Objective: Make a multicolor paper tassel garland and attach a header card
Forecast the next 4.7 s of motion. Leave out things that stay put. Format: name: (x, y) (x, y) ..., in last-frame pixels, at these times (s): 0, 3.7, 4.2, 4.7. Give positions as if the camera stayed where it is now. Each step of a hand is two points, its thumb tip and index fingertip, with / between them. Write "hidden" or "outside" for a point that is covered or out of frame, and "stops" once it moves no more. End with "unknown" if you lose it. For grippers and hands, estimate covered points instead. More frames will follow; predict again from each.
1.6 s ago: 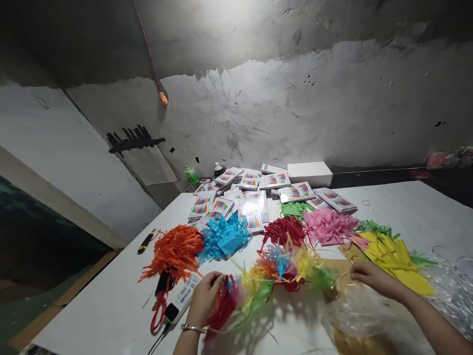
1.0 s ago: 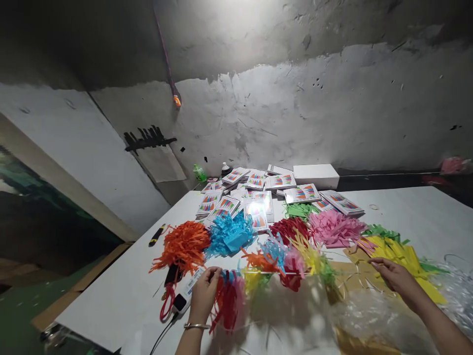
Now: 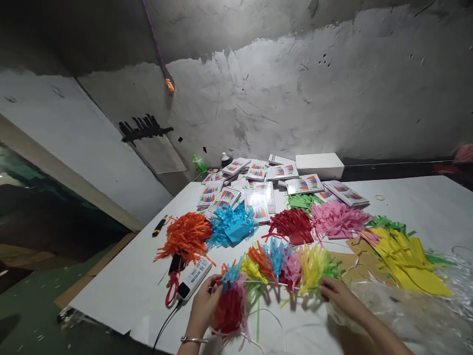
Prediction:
multicolor paper tassel garland: (270, 273) (272, 282) (278, 292) (275, 274)
left hand: (223, 282)/(223, 278) (275, 292)/(279, 287) (278, 291)/(281, 296) (279, 307)/(288, 301)
right hand: (317, 283)/(324, 294) (278, 297)/(285, 312) (296, 302)/(297, 304) (296, 300)/(303, 307)

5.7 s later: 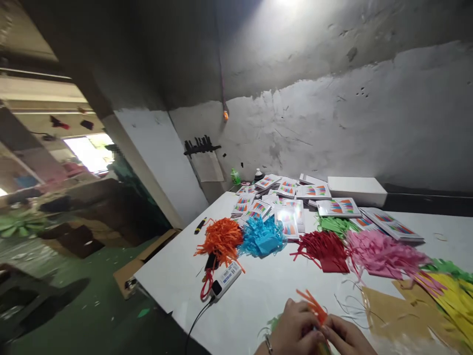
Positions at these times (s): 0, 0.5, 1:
multicolor paper tassel garland: (309, 320) (293, 304) (280, 290)

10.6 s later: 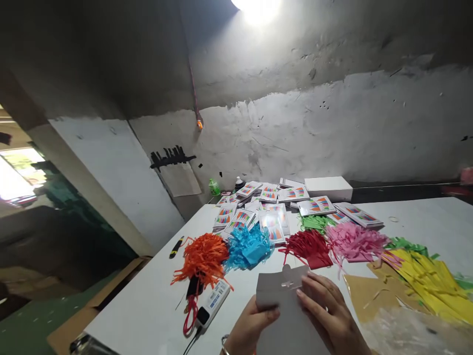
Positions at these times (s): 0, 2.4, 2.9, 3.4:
printed header card: (287, 314) (335, 299) (338, 305) (343, 314)
left hand: (281, 311)/(286, 293) (300, 279)/(290, 267) unknown

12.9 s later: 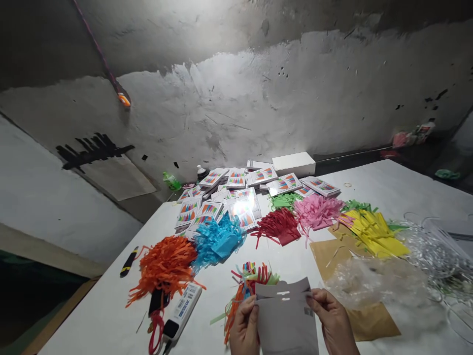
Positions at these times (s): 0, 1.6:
left hand: (255, 307)/(256, 305) (257, 307)/(256, 317)

